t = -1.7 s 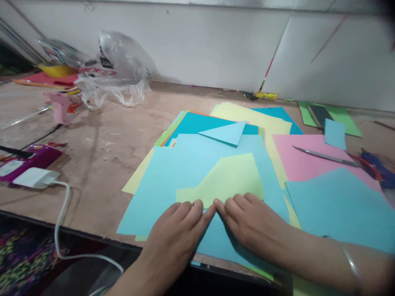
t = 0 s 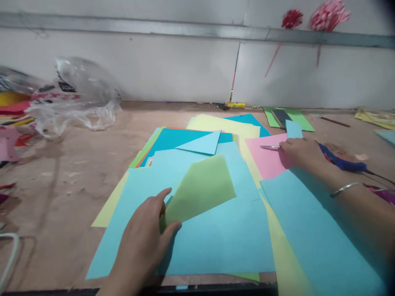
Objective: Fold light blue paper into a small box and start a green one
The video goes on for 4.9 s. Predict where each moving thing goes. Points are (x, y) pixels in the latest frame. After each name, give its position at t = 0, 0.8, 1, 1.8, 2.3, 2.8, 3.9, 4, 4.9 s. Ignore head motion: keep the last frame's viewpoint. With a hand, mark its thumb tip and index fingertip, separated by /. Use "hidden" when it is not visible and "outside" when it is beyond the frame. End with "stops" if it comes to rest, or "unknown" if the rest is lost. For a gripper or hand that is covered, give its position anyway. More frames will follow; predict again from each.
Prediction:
metal craft knife: (279, 148) (249, 191) (248, 192) (245, 198) (235, 205) (230, 205) (242, 183) (247, 179) (253, 202)
left hand: (173, 216)/(171, 195) (176, 204)/(163, 183) (189, 206)/(202, 190) (208, 231)/(214, 203) (208, 231)/(215, 202) (172, 215)/(189, 203) (172, 208)/(182, 175) (172, 207)/(182, 186) (180, 207)/(178, 201)
right hand: (291, 147)/(284, 149) (251, 188)/(243, 188) (250, 189)/(242, 187) (251, 200)/(244, 199) (235, 210)/(230, 209) (230, 211)/(233, 211) (257, 186)/(236, 184) (261, 184)/(241, 180) (256, 205)/(248, 202)

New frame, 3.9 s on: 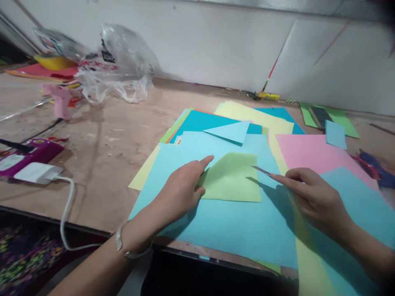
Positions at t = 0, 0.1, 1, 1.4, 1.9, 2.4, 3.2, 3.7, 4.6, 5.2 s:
folded light green paper: (233, 179) (234, 180) (237, 174) (237, 172) (232, 169) (233, 170) (234, 171) (235, 172) (238, 172) (244, 177)
metal craft knife: (276, 177) (282, 174) (283, 199) (267, 199) (263, 192) (254, 194) (239, 200) (217, 208) (286, 153) (295, 154)
left hand: (199, 187)/(211, 158) (200, 185)/(210, 168) (209, 187)/(206, 182) (215, 190)/(214, 176) (211, 186)/(213, 160) (210, 188)/(218, 180) (208, 189)/(222, 180) (209, 188)/(222, 179) (214, 191)/(219, 185) (217, 181)/(215, 172)
right hand: (293, 183)/(269, 177) (297, 182)/(275, 173) (287, 202)/(275, 197) (269, 202)/(271, 206) (266, 194)/(257, 194) (253, 196)/(247, 196) (240, 205)/(243, 207) (214, 210)/(220, 218) (291, 157)/(280, 158) (286, 161)/(275, 158)

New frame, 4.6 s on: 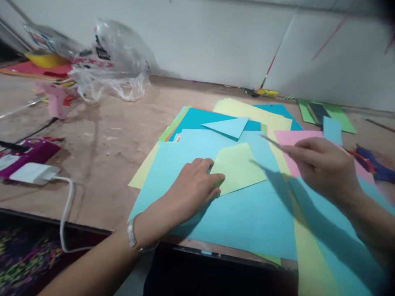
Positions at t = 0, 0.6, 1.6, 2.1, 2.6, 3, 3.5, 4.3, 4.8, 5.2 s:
folded light green paper: (238, 169) (244, 173) (256, 190) (254, 199) (258, 211) (279, 237) (273, 233) (252, 218) (256, 161) (232, 169)
metal craft knife: (285, 148) (293, 149) (309, 153) stops
left hand: (214, 188)/(219, 182) (217, 178)/(215, 169) (246, 186)/(237, 198) (245, 189)/(240, 197) (241, 193)/(239, 189) (258, 200)/(250, 213) (252, 203)/(243, 216) (243, 193)/(238, 202) (236, 171)/(211, 149) (239, 176)/(224, 169)
right hand: (290, 152)/(278, 154) (285, 157)/(274, 154) (277, 189)/(279, 196) (276, 188)/(273, 190) (284, 185)/(282, 181) (286, 193)/(285, 196) (279, 180)/(270, 189) (276, 195)/(275, 200) (288, 173)/(288, 178) (283, 170)/(274, 167)

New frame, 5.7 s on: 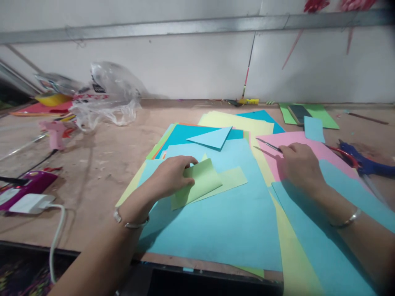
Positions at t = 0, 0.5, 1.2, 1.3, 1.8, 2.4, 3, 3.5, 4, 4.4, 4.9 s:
folded light green paper: (199, 181) (200, 181) (204, 179) (204, 180) (205, 181) (206, 180) (207, 179) (207, 173) stops
metal craft knife: (278, 150) (244, 181) (241, 188) (241, 190) (240, 193) (234, 195) (236, 194) (231, 195) (223, 199) (213, 203) (187, 224)
left hand: (194, 179)/(197, 167) (194, 180)/(189, 180) (218, 185)/(229, 174) unknown
right hand: (286, 154)/(276, 151) (255, 179)/(242, 179) (253, 190)/(240, 186) (253, 192)/(240, 188) (254, 197)/(240, 192) (245, 200)/(237, 198) (251, 198)/(236, 194) (244, 200)/(230, 197) (237, 206)/(222, 201) (227, 208)/(211, 203) (205, 224)/(198, 222)

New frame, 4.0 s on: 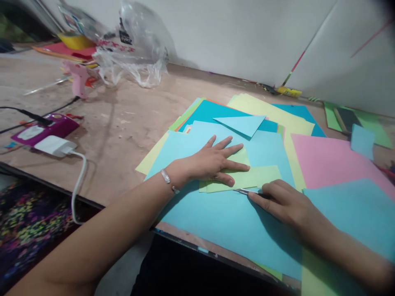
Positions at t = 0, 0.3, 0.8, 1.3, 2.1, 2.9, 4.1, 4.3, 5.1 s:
folded light green paper: (233, 160) (233, 160) (236, 161) (231, 163) (235, 174) (245, 179) (255, 164) (257, 161) (230, 125)
metal craft knife: (257, 194) (246, 195) (219, 210) (304, 154) hidden (326, 159) stops
light green paper strip: (243, 179) (243, 179) (243, 179) (243, 179) (243, 179) (243, 179) (243, 179) (243, 179) (275, 150)
light green paper square: hidden hidden hidden (234, 176) (286, 160) (354, 158) stops
right hand: (265, 203)/(248, 194) (254, 203)/(238, 194) (233, 214)/(222, 209) (299, 162)/(289, 156) (315, 161)/(324, 177) (384, 148)/(373, 150) (274, 156)/(267, 148) (276, 154)/(270, 149) (292, 149)/(293, 158)

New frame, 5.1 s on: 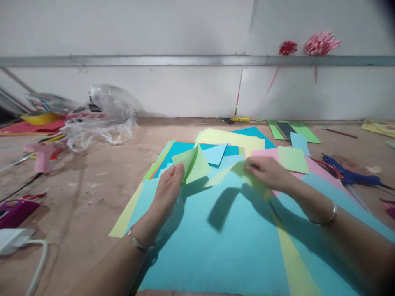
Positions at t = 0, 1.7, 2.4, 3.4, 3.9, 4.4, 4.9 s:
folded light green paper: (193, 164) (219, 196) (208, 179) (204, 182) (196, 190) stops
metal craft knife: (264, 172) (264, 172) hidden (238, 197) (233, 202) (227, 202) (229, 203)
light green paper strip: (238, 171) (267, 153) stops
left hand: (186, 162)/(182, 178) (205, 186)/(199, 188) (192, 175)/(187, 179) (213, 197)/(221, 191) (215, 201)/(220, 184) (218, 204)/(221, 183) (214, 197)/(222, 183)
right hand: (248, 167)/(251, 174) (231, 186)/(226, 174) unknown

